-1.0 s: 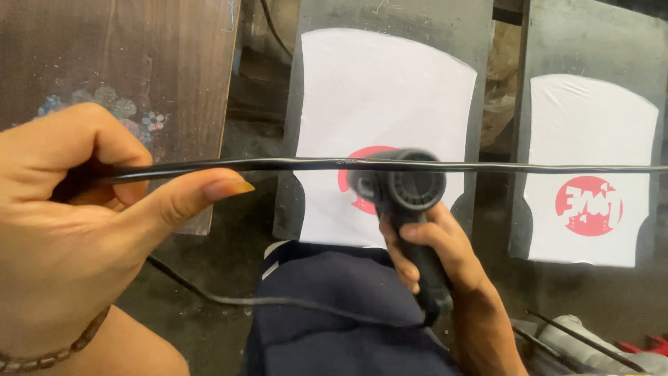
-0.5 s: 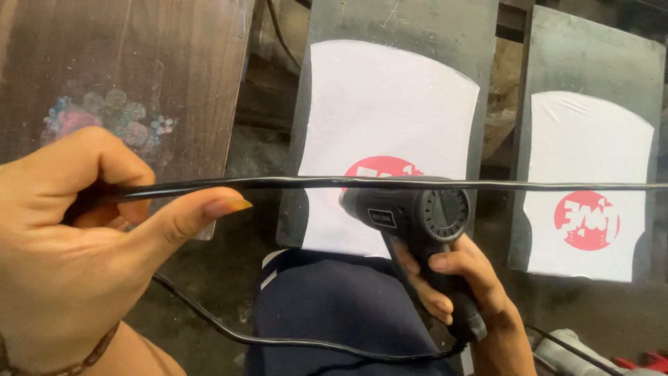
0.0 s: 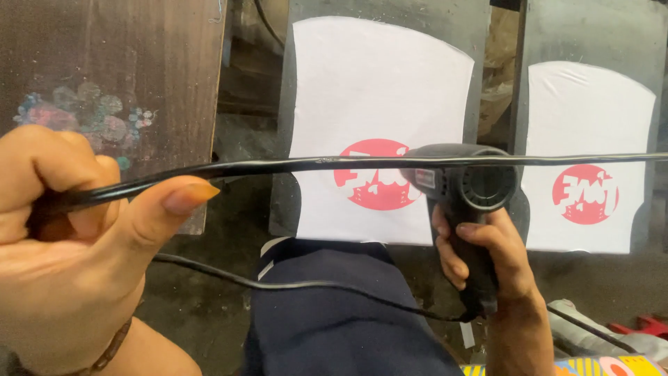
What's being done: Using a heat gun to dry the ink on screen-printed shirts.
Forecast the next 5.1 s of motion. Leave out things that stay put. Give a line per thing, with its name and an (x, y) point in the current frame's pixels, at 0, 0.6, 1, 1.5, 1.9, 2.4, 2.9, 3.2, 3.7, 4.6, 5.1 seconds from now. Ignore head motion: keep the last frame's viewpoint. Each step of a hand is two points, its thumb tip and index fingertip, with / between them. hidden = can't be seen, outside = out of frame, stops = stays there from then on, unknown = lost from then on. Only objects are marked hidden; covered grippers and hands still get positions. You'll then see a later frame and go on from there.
black heat gun: (467, 206) (457, 216) (467, 205) (435, 242) (440, 238) (457, 222) (445, 250) (455, 256) (481, 234) (463, 233) (504, 239)
black power cord: (224, 169) (238, 183) (238, 203) (257, 192) (257, 179) (266, 180) (275, 174) (277, 171) (295, 173) (310, 180) (319, 188)
left hand: (196, 177)/(90, 227) (154, 204)/(91, 244) (153, 226)/(100, 249) (68, 177)/(90, 223) (92, 132)/(100, 187) (130, 127)/(125, 185) (148, 124)/(142, 176) (149, 121)/(146, 168) (178, 121)/(166, 168) (203, 122)/(182, 176) (218, 136)/(191, 184)
right hand: (458, 233)/(448, 236) (455, 239)/(436, 228) (458, 234)/(447, 235) (444, 267)/(430, 276) (443, 262)/(430, 270) (451, 255)/(438, 264) (458, 277)/(433, 281) (465, 285)/(438, 286) (477, 270)/(457, 275) (469, 257)/(453, 261) (489, 263)/(478, 268)

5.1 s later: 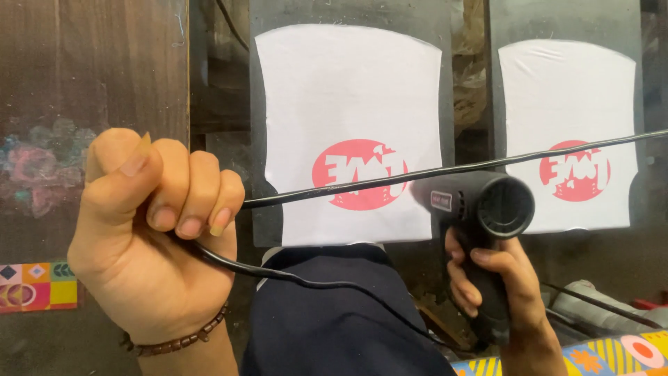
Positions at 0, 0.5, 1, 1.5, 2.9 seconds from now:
black heat gun: (482, 228) (454, 247) (482, 205) (473, 198) (465, 236)
black power cord: (266, 201) (267, 195) (252, 194) (250, 175) (283, 152)
left hand: (149, 163)/(130, 212) (146, 160)/(136, 200) (121, 158)/(115, 205) (111, 133)/(110, 184) (180, 117)/(161, 172)
right hand: (468, 253)/(461, 259) (459, 276)/(448, 281) (467, 228)/(457, 220) (475, 219)/(463, 227) (476, 274)/(445, 219)

